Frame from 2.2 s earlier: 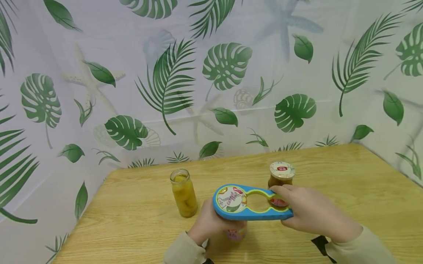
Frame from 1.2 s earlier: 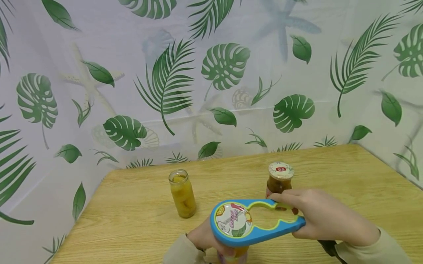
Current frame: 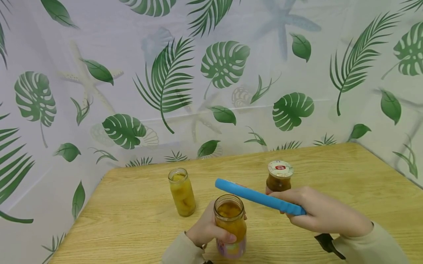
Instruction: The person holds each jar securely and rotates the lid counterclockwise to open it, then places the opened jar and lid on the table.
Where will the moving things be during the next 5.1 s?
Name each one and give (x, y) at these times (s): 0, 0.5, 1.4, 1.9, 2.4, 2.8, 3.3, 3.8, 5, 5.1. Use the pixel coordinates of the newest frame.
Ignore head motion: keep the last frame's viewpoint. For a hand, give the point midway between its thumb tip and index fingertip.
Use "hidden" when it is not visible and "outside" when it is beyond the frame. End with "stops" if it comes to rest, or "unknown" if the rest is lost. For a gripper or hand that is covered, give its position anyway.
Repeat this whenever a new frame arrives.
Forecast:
blue and green jar opener: (260, 197) (259, 196) (262, 192) (265, 206) (267, 228) (264, 232) (263, 231) (267, 231) stops
orange fruit jar with purple label: (231, 227) (231, 223) (231, 217) (231, 215) (232, 195) (234, 188) stops
left hand: (245, 214) (246, 211) (244, 208) (239, 202) (240, 185) (241, 176) (236, 180) (226, 202) (228, 208) (228, 208)
right hand: (278, 199) (277, 199) (288, 204) (284, 206) (286, 221) (287, 227) (287, 230) (280, 230) (278, 229) (278, 228)

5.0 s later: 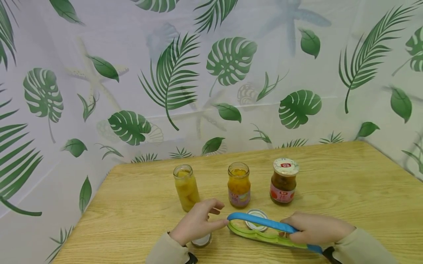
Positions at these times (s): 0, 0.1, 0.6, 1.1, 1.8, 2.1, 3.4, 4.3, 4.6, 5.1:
blue and green jar opener: (272, 230) (272, 229) (281, 212) (300, 191) (329, 171) (332, 165) (329, 160) (307, 173) (300, 179) (260, 193)
dark jar with pink label: (283, 186) (283, 186) (283, 186) (283, 186) (283, 186) (286, 186) (287, 227) (252, 237) (244, 224) (236, 215)
cream lid with red logo: (286, 166) (286, 166) (286, 166) (286, 166) (286, 166) (286, 167) (288, 206) (249, 215) (242, 203) (233, 192)
left hand: (233, 206) (233, 206) (234, 203) (247, 198) (282, 176) (285, 170) (297, 211) (264, 220) (257, 205) (250, 193)
right hand: (284, 228) (284, 226) (302, 217) (318, 199) (345, 183) (342, 176) (343, 167) (325, 175) (319, 181) (285, 189)

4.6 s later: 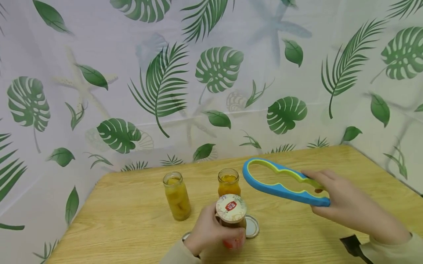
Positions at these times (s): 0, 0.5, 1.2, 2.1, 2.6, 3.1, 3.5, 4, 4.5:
blue and green jar opener: (287, 183) (248, 197) (244, 202) (244, 205) (251, 213) (251, 216) (253, 214) (260, 209) (317, 201)
dark jar with pink label: (233, 229) (225, 220) (223, 227) (222, 230) (227, 239) (228, 244) (228, 243) (232, 240) (253, 235)
cream lid with red logo: (231, 208) (222, 197) (221, 199) (221, 200) (226, 211) (228, 212) (229, 210) (236, 205) (292, 190)
left hand: (246, 210) (239, 198) (237, 199) (237, 200) (240, 208) (241, 215) (243, 214) (247, 216) (265, 221)
right hand: (305, 184) (272, 193) (267, 197) (269, 202) (273, 204) (275, 204) (276, 204) (284, 201) (332, 201)

